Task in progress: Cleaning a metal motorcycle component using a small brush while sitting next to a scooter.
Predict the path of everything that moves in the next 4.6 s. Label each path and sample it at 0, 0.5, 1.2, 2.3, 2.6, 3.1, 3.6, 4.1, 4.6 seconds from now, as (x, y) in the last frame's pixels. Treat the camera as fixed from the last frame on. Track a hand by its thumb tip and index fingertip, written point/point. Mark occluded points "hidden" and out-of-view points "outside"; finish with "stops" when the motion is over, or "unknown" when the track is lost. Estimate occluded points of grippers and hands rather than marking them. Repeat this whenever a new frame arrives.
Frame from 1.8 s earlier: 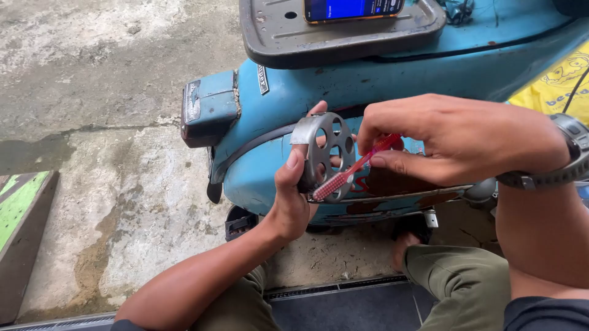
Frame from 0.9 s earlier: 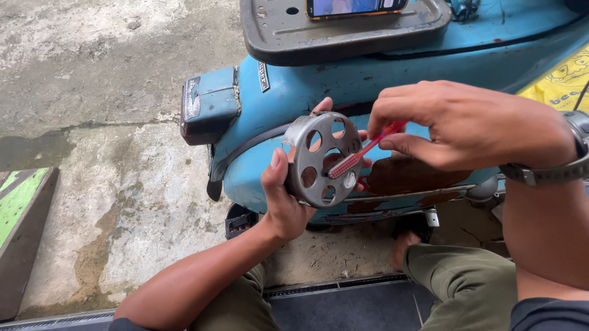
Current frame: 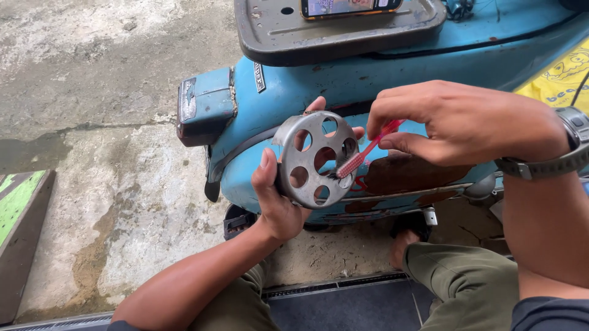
round perforated metal clutch basket: (317, 159) (315, 157) (342, 168) (329, 157) (340, 158) (393, 128) (381, 120) (334, 124) (359, 114)
red toothbrush: (372, 146) (401, 79) (400, 136) (370, 153) (379, 143) (435, 117) (446, 93) (394, 94) (456, 24)
left hand: (270, 151)/(320, 99) (263, 149)/(316, 97) (304, 161)/(348, 106) (313, 148)/(328, 102) (333, 159)/(344, 101) (396, 169)/(391, 72) (389, 160)/(366, 67) (346, 153)/(323, 74) (375, 137)/(348, 68)
right hand: (391, 146)/(383, 139) (410, 100)/(410, 80) (408, 146)/(412, 127) (380, 156)/(377, 142) (391, 145)/(390, 128) (441, 124)/(449, 100) (445, 103)/(449, 84) (391, 103)/(394, 88) (434, 61)/(417, 55)

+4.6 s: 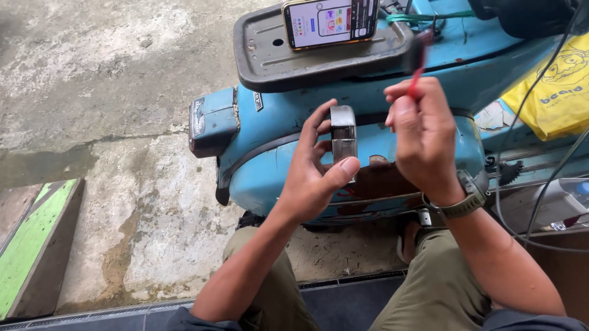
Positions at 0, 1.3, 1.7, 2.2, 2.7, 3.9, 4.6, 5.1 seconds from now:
round perforated metal clutch basket: (343, 143) (325, 143) (347, 139) (321, 150) (317, 146) (326, 164) (320, 180) (311, 181)
red toothbrush: (417, 74) (373, 106) (408, 97) (396, 108) (368, 120) (370, 159) (353, 176) (326, 61)
left hand: (354, 165)/(335, 103) (329, 161)/(320, 93) (337, 140)/(353, 88) (296, 155)/(322, 104) (303, 156)/(309, 107) (316, 181)/(324, 128) (310, 192)/(322, 144) (291, 191)/(312, 144)
right hand: (401, 101)/(388, 96) (368, 104)/(366, 104) (398, 96)/(393, 97) (393, 113)/(370, 81) (365, 123)/(365, 98) (376, 162)/(379, 156) (356, 177)/(357, 170) (350, 53)/(325, 32)

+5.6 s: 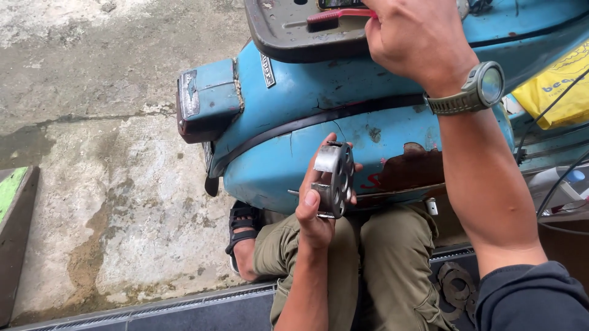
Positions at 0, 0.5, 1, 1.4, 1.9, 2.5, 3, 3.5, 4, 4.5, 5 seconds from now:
round perforated metal clutch basket: (333, 179) (334, 180) (333, 182) (340, 181) (348, 182) stops
red toothbrush: (354, 12) (362, 9) (390, 128) (387, 167) (379, 169) (377, 167) (376, 171) (375, 172) (376, 171) (386, 160) (381, 165)
left hand: (314, 194)/(329, 136) (313, 194)/(330, 136) (312, 195)/(329, 137) (322, 197)/(334, 139) (321, 193)/(344, 137) (313, 189)/(350, 138) (308, 188)/(353, 140) (309, 188)/(354, 142) (307, 188)/(352, 140) stops
right hand: (381, 10)/(373, 1) (387, 7)/outside (398, 130)/(400, 61) (389, 174)/(387, 158) (382, 170)/(381, 161) (382, 166)/(382, 161) (380, 168)/(381, 163) (379, 170)/(379, 164) (381, 170)/(381, 164) (388, 160)/(388, 156) (385, 170)/(386, 162)

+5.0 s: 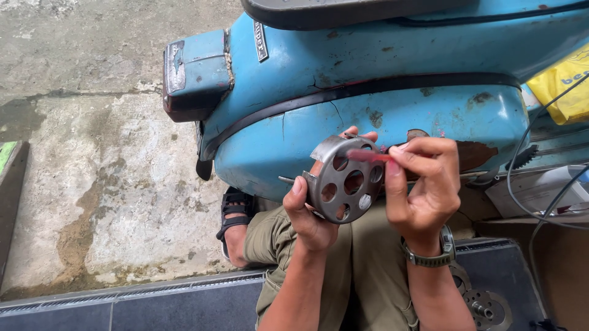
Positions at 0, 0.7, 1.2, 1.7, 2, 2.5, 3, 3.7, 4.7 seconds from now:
left hand: (298, 180)/(349, 129) (310, 182)/(346, 123) (309, 183)/(344, 126) (303, 184)/(342, 125) stops

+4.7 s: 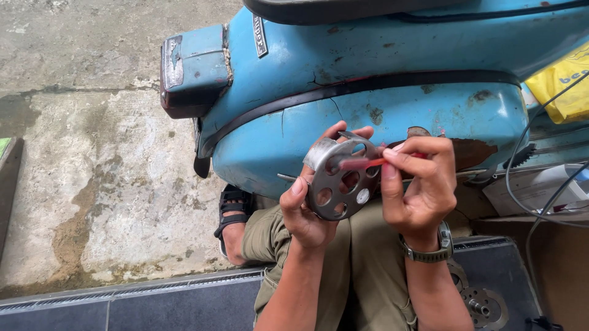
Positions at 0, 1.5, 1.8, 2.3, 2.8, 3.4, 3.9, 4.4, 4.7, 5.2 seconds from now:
left hand: (302, 183)/(340, 122) (293, 182)/(336, 120) stops

